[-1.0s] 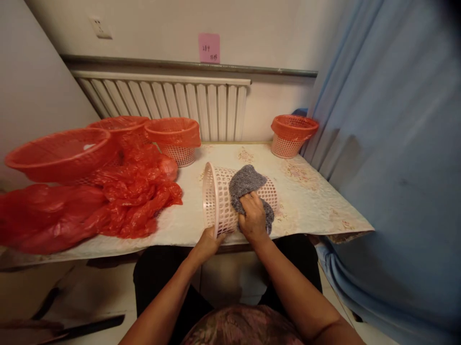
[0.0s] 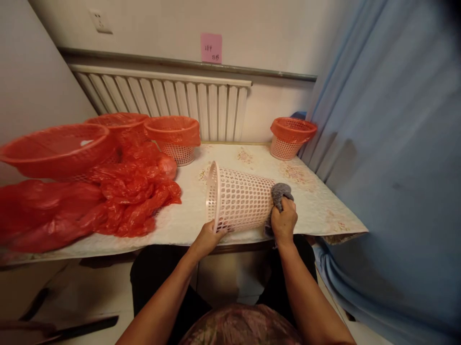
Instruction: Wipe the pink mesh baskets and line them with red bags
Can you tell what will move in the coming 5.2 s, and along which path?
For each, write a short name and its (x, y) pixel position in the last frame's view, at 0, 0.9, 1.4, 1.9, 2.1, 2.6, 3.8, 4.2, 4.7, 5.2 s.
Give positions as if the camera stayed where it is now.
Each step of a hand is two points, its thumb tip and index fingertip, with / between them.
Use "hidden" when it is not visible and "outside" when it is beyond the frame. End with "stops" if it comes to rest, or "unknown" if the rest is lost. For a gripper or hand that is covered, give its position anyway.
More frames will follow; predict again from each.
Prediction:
pink mesh basket: (241, 198) (239, 195) (238, 198) (236, 198) (237, 197) (235, 199) (237, 197) (236, 200) (239, 201) (216, 204)
grey cleaning cloth: (279, 199) (275, 194) (277, 196) (245, 188) (271, 190) (261, 191) (239, 197) (277, 200) (296, 206) (279, 195)
left hand: (228, 229)/(230, 225) (228, 227)/(231, 222) (230, 228)/(233, 223) (229, 227)/(230, 221) (226, 228)/(229, 222) (234, 226)/(237, 220) (230, 223)/(233, 219) (228, 221)/(228, 214) (216, 211)/(213, 200) (194, 219)/(191, 205)
right hand: (278, 207)/(274, 201) (272, 210)/(267, 206) (273, 206)/(269, 200) (242, 213)/(234, 207) (268, 209)/(262, 202) (250, 210)/(242, 203) (236, 229)/(226, 221) (273, 218)/(266, 211) (300, 208)/(297, 204) (279, 211)/(271, 213)

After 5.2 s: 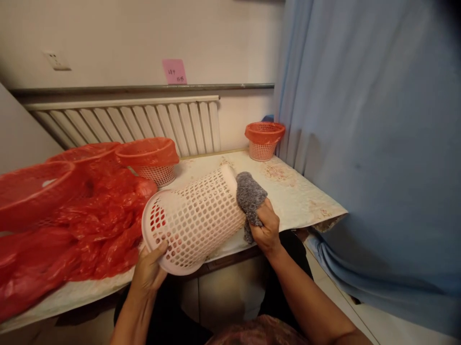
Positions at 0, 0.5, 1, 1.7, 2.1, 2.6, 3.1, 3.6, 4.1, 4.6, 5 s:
pink mesh basket: (196, 220) (193, 223) (189, 221) (185, 220) (188, 220) (191, 218) (204, 220) (207, 221) (202, 220) stops
grey cleaning cloth: (250, 199) (239, 187) (252, 209) (243, 215) (232, 208) (249, 199) (269, 227) (269, 222) (262, 211) (266, 215) (265, 221)
left hand: (173, 242)/(170, 227) (168, 249)/(164, 231) (162, 248)/(154, 232) (162, 247)/(154, 233) (169, 248)/(161, 230) (169, 247)/(163, 232) (176, 247)/(172, 232) stops
right hand: (252, 215)/(246, 218) (233, 177)/(222, 172) (244, 187)/(240, 186) (246, 210)/(240, 205) (230, 204)/(224, 204) (236, 176)/(233, 178) (262, 200)/(260, 200) (263, 197)/(254, 188) (265, 202)/(255, 194) (262, 190)/(275, 174) (262, 193)/(250, 181)

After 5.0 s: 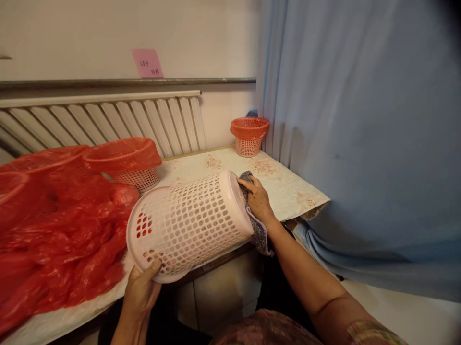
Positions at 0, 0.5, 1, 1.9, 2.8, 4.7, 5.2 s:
pink mesh basket: (190, 225) (190, 226) (190, 225) (186, 224) (206, 218) (222, 207) (214, 206)
grey cleaning cloth: (256, 218) (256, 219) (255, 216) (249, 208) (266, 241) (210, 215) (244, 208)
left hand: (166, 258)/(157, 239) (166, 257)/(157, 238) (166, 257)/(158, 238) (162, 259)/(153, 239) (178, 245)/(174, 233) (211, 250)/(216, 244) (211, 241)/(212, 232)
right hand: (251, 191)/(238, 179) (252, 194)/(238, 184) (248, 190)/(236, 183) (240, 185)/(228, 179) (269, 208)/(264, 199) (214, 222)/(198, 207) (249, 212)/(240, 198)

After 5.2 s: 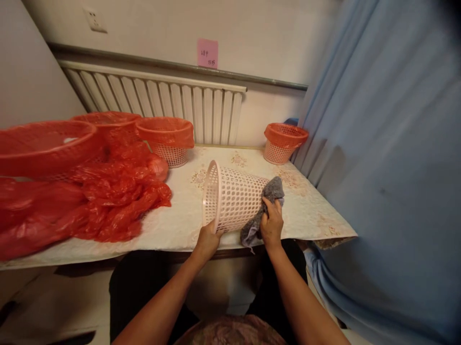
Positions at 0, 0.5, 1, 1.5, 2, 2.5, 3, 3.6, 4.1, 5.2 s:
pink mesh basket: (235, 198) (226, 202) (222, 205) (231, 207) (240, 213) (233, 209) (232, 205) (226, 208) (222, 212) (222, 211)
grey cleaning cloth: (264, 209) (233, 198) (243, 204) (267, 215) (303, 190) (225, 196) (261, 197) (255, 198) (229, 195) (230, 191)
left hand: (224, 229)/(227, 222) (227, 237)/(234, 229) (237, 258)/(240, 238) (195, 207)/(194, 204) (196, 208)/(196, 212) (211, 218)/(212, 224) (209, 222)/(210, 228) (196, 225)/(188, 216) (205, 216)/(219, 198) (198, 220)/(209, 201)
right hand: (268, 215)/(263, 198) (236, 216)/(226, 201) (238, 221)/(236, 204) (269, 214)/(270, 203) (303, 195)/(313, 183) (225, 209)/(219, 204) (271, 206)/(276, 199) (262, 199)/(264, 192) (246, 201)/(242, 193) (245, 199)/(240, 189)

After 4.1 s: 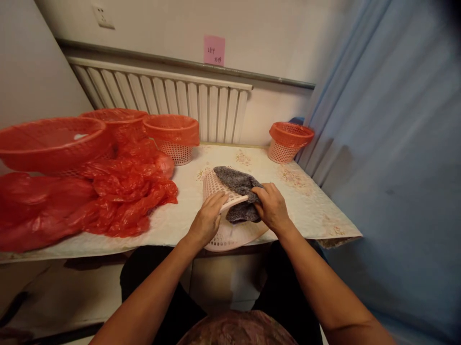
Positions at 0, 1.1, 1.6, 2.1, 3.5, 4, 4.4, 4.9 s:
pink mesh basket: (232, 209) (232, 208) (227, 197) (222, 179) (218, 182) (227, 197) stops
grey cleaning cloth: (241, 193) (242, 189) (280, 222) (266, 215) stops
red plastic bag: (130, 176) (130, 176) (130, 176) (130, 176) (119, 170) (117, 153) (177, 151) (210, 138)
left hand: (215, 213)/(230, 196) (208, 216)/(219, 198) (193, 204)/(193, 190) (191, 191)/(188, 176) (100, 179)/(106, 177) (40, 96)/(46, 101) (142, 112)/(143, 114) (137, 142)/(136, 141)
right hand: (256, 199)/(252, 191) (255, 197)/(250, 187) (298, 213)/(302, 205) (279, 201)/(283, 187) (241, 199)/(238, 198) (247, 178)/(242, 174) (218, 165)/(210, 155) (282, 159)/(283, 148)

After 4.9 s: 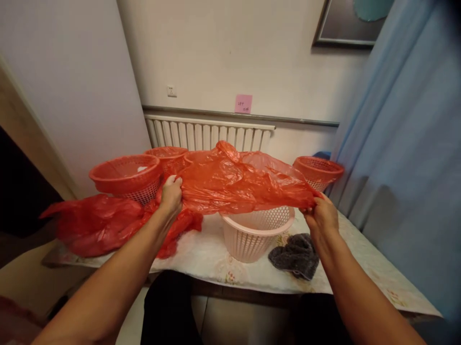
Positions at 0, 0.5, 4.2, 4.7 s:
pink mesh basket: (256, 232) (256, 232) (256, 193) (246, 200)
red plastic bag: (241, 182) (242, 191) (282, 214) (279, 212)
right hand: (307, 199)/(308, 189) (304, 206)/(300, 193) (338, 190)/(336, 183) (330, 181)/(331, 176)

